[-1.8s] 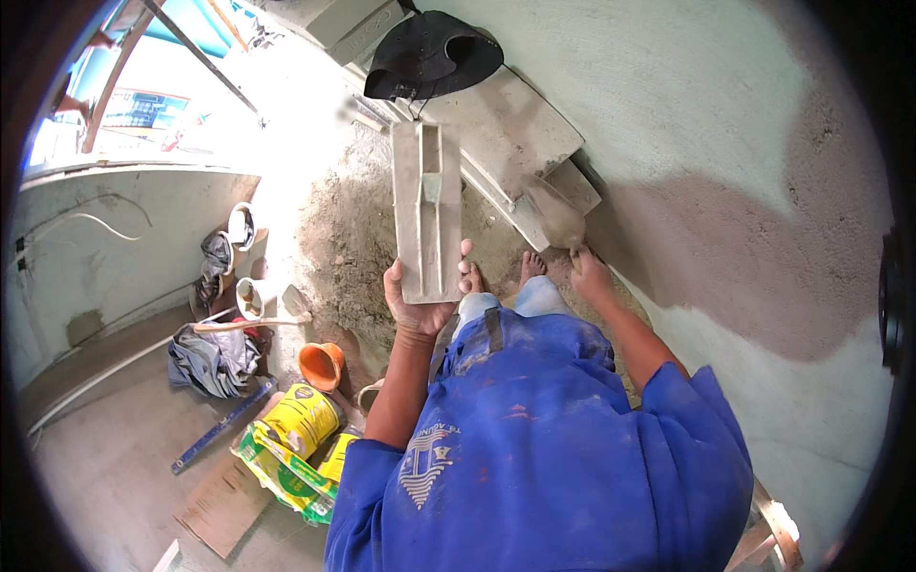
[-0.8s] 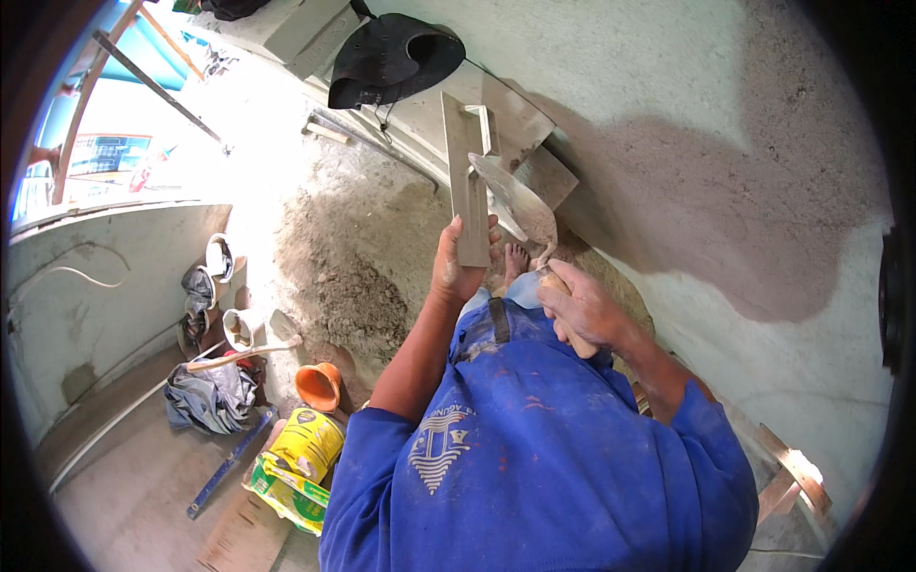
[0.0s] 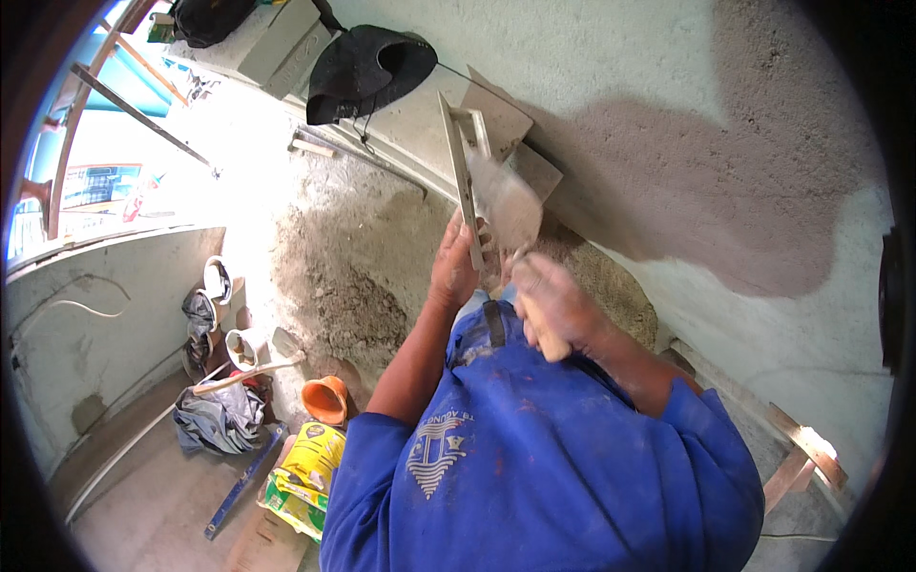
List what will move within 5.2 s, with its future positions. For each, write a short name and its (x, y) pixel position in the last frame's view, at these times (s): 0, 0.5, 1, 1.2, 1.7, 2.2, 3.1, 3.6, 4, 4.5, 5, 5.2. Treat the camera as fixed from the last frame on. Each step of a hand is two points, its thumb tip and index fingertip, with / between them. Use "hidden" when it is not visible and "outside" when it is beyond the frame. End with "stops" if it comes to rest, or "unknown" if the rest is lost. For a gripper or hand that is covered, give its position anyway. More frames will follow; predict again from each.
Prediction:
grey plastic plastering float: (464, 174) (459, 175) (451, 173) (458, 172) (450, 175) (449, 173) (451, 179) (446, 184) (445, 187) (449, 188) (449, 191) (458, 186)
masonry trowel with wooden handle: (518, 240) (514, 244) (538, 230) (537, 223) (562, 208) (529, 202) (523, 204) (549, 199) (547, 225) (548, 199) (529, 192) (540, 206)
left hand: (467, 225)/(471, 204) (462, 220)/(469, 202) (439, 208)/(469, 202) (454, 206)/(472, 204) (433, 199)/(473, 192) (435, 197)/(469, 195) (423, 200)/(464, 186) (413, 207)/(463, 181) (412, 209)/(463, 185) (417, 215)/(468, 193) (418, 223)/(466, 206) (435, 226)/(465, 218)
right hand: (512, 269)/(510, 273) (515, 270)/(510, 272) (546, 281)/(552, 265) (555, 277)/(558, 253) (550, 247)/(551, 237) (565, 253)/(563, 222) (551, 258)/(553, 242) (546, 248)/(539, 219) (547, 279)/(539, 247) (539, 251)/(525, 229) (532, 224)/(524, 236) (541, 238)/(541, 257)

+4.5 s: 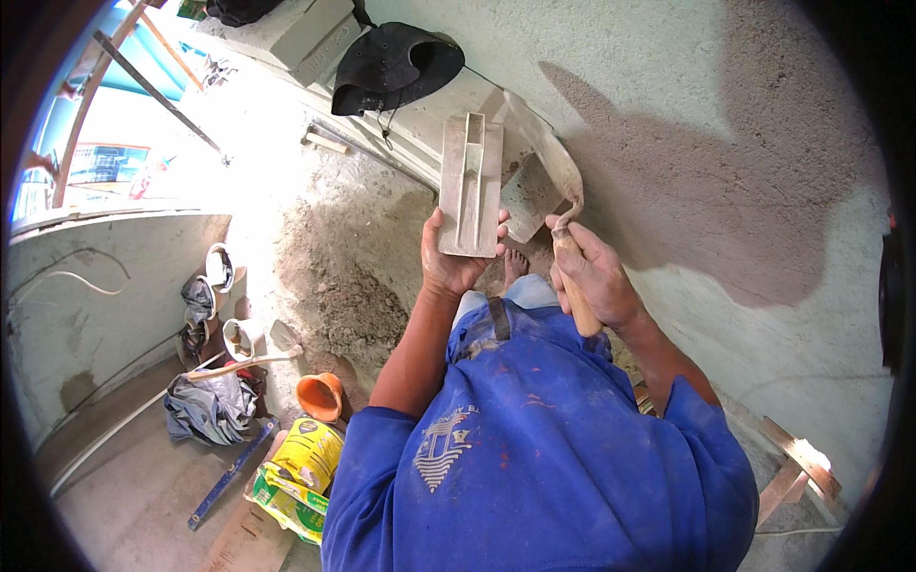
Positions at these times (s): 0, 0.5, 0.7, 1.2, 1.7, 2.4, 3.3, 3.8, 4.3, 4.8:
grey plastic plastering float: (471, 186) (469, 189) (477, 186) (468, 185) (481, 192) (469, 201) (438, 185) stops
masonry trowel with wooden handle: (568, 200) (551, 193) (560, 208) (566, 176) (590, 170) (576, 185) (526, 137) (500, 135) (501, 133) (508, 140)
left hand: (438, 208)/(487, 192) (438, 217)/(484, 205) (454, 222)/(481, 218) (438, 209)/(467, 210) (436, 206)/(478, 205) (389, 223)/(452, 213) (377, 210)/(380, 213) (370, 200)/(371, 211) stops
right hand: (558, 248)/(543, 228) (552, 222)/(543, 235) (560, 237)/(557, 257) (591, 228)/(599, 210) (597, 225)/(614, 222) (588, 239)/(600, 228) (528, 175)/(536, 169) (507, 159)/(520, 157) (507, 158)/(521, 158) (515, 162)/(525, 171)

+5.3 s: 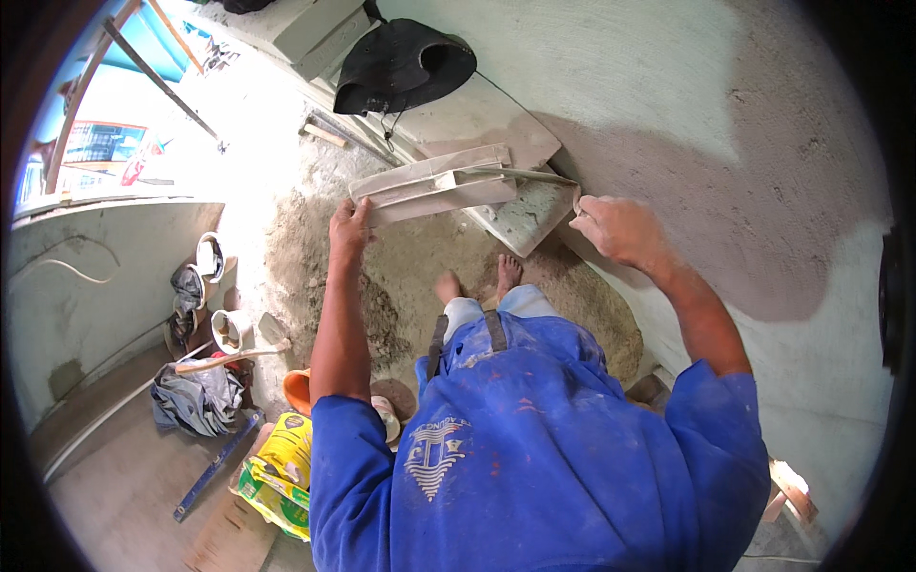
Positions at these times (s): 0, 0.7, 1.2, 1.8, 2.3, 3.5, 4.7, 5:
grey plastic plastering float: (434, 184) (420, 171) (426, 170) (407, 177) (376, 191) (298, 344) (339, 366) (316, 369)
masonry trowel with wooden handle: (561, 186) (548, 190) (557, 200) (525, 234) (537, 230) (415, 253) (375, 288) (345, 293)
left hand: (366, 198)/(367, 202) (408, 167)/(405, 162) (407, 162)/(404, 155) (389, 168)/(379, 159) (350, 173)/(339, 165) (266, 337)/(270, 321) (346, 370)/(356, 358) (328, 359)/(341, 344)
right hand: (576, 223)/(590, 216) (556, 235)/(570, 232) (577, 245)/(589, 234) (530, 266)/(546, 291) (556, 290)/(570, 285) (428, 308)/(425, 285) (386, 323)/(385, 309) (364, 328)/(364, 316)

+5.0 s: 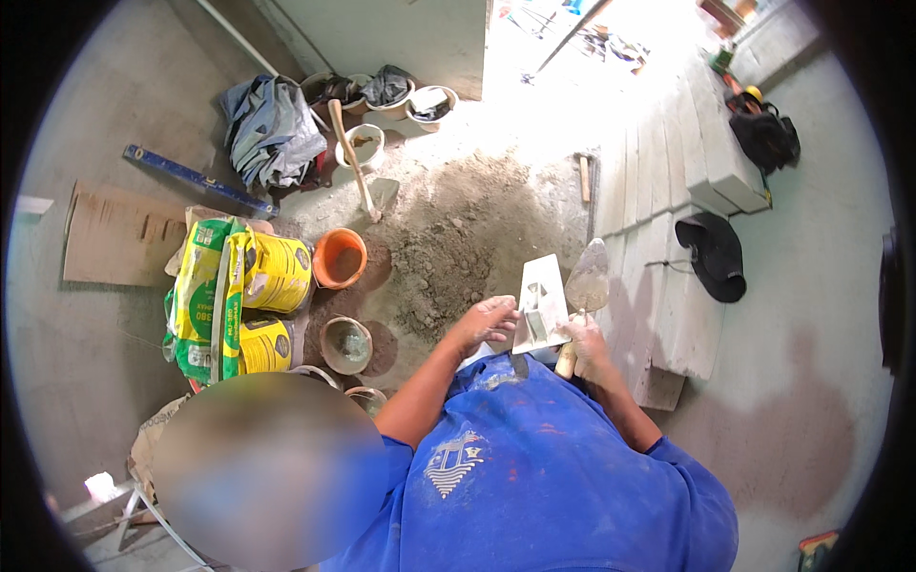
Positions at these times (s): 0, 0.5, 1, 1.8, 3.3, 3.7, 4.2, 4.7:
grey plastic plastering float: (540, 305) (495, 206) (465, 114) (438, 99) (431, 105) stops
masonry trowel with wooden handle: (584, 295) (551, 194) (579, 160) (557, 157) (603, 215) (588, 252) (550, 274) (532, 254)
left hand: (511, 300)/(515, 303) (494, 223)/(494, 222) (466, 139)/(459, 137) (440, 121)/(431, 119) (466, 307)/(452, 301) (458, 391)/(447, 384) (498, 439)/(491, 432) (493, 439)/(489, 438)
right hand: (560, 324)/(565, 317) (540, 217)/(546, 217) (581, 184)/(587, 179) (554, 168)/(565, 173) (604, 228)/(612, 230) (580, 263)/(585, 261) (566, 287)/(571, 286) (553, 266)/(560, 264)

